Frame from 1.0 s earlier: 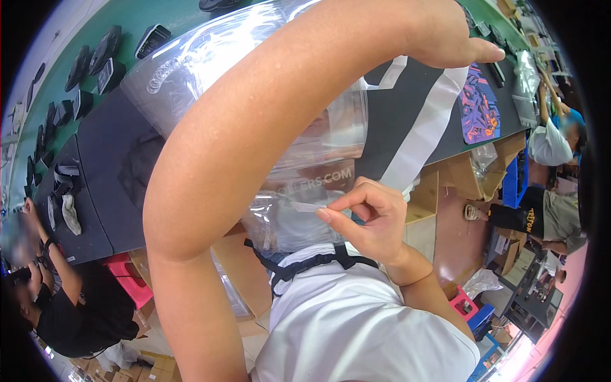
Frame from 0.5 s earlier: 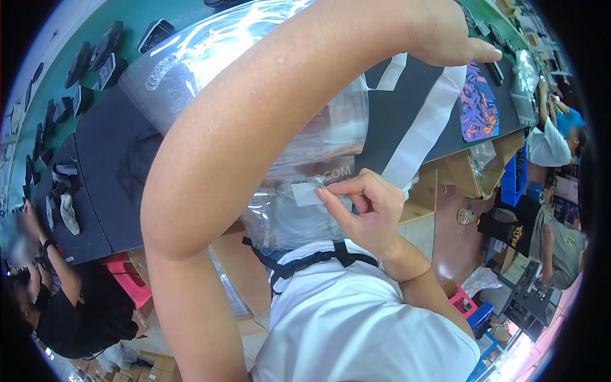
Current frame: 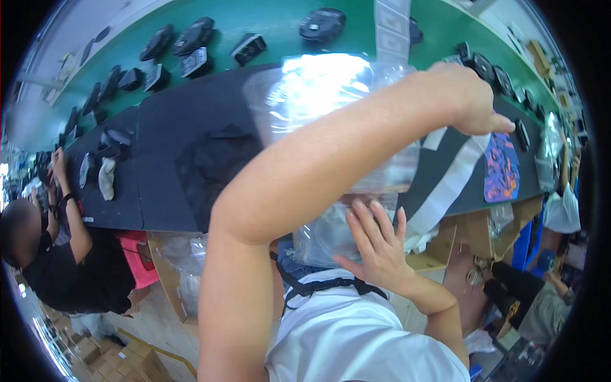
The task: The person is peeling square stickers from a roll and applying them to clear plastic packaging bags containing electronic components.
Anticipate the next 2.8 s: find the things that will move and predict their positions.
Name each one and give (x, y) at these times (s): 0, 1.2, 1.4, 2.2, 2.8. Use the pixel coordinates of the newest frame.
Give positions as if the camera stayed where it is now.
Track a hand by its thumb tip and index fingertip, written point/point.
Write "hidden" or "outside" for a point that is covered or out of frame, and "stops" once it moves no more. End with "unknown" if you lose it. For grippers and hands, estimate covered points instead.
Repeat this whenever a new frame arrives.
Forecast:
white sticker backing strip: (451, 183) (459, 137) (466, 132) (461, 146) (462, 181)
white square sticker: hidden (369, 211) (377, 193) hidden hidden
stack of clear plastic bags: (334, 129) (334, 132) (338, 124) (371, 119) (357, 113)
left hand: (508, 131)/(465, 110) (501, 109)/(462, 93) (502, 113)/(464, 94) (473, 323)/(500, 286) (492, 305)/(531, 270)
right hand: (342, 252)/(352, 215) (362, 215)/(422, 141) (375, 197)/(444, 124) (394, 167)/(403, 156) (391, 158)/(400, 158)

